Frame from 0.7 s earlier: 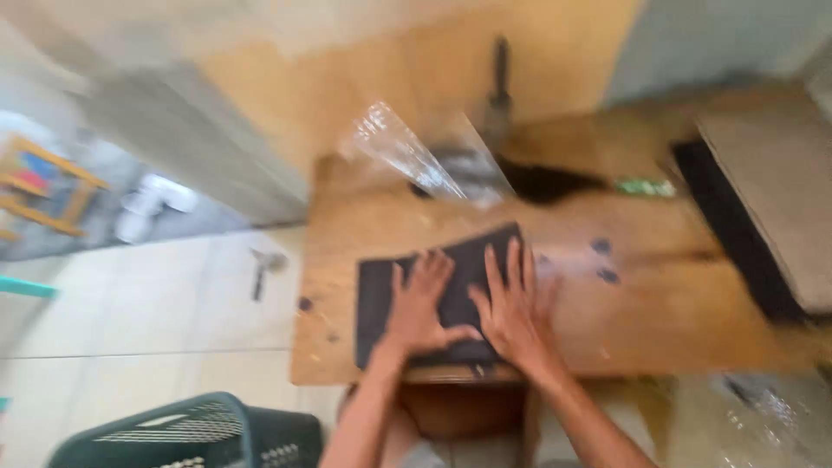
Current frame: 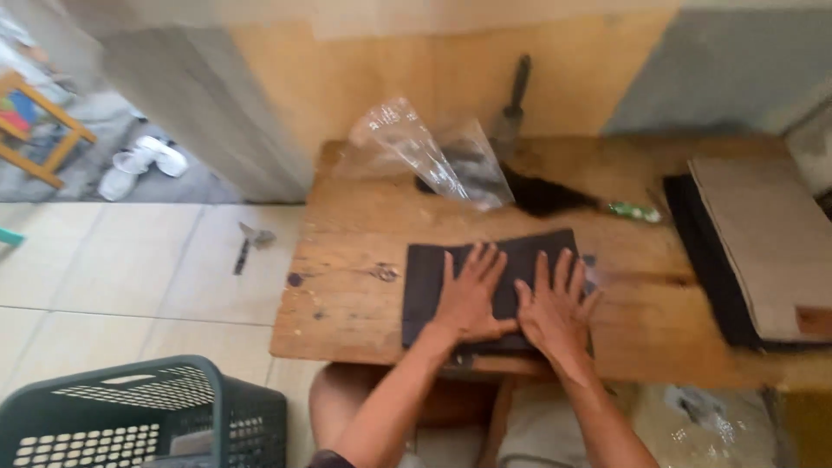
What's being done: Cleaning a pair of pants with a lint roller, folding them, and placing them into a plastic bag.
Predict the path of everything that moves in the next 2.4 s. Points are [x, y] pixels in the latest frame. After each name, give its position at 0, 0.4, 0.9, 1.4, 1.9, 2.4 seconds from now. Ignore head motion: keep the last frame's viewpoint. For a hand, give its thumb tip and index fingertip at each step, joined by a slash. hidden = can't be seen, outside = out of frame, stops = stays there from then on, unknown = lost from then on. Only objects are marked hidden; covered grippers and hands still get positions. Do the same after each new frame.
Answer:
folded dark grey pants: [494, 294] [489, 292] [458, 274] stops
left hand: [514, 328]/[503, 257] [526, 326]/[495, 248] [492, 309]/[463, 235] [487, 305]/[462, 243] [490, 310]/[462, 242] [487, 313]/[468, 240]
right hand: [518, 284]/[543, 257] [507, 284]/[539, 254] [475, 263]/[509, 229] [488, 283]/[517, 247] [498, 291]/[521, 257] [497, 293]/[521, 257]

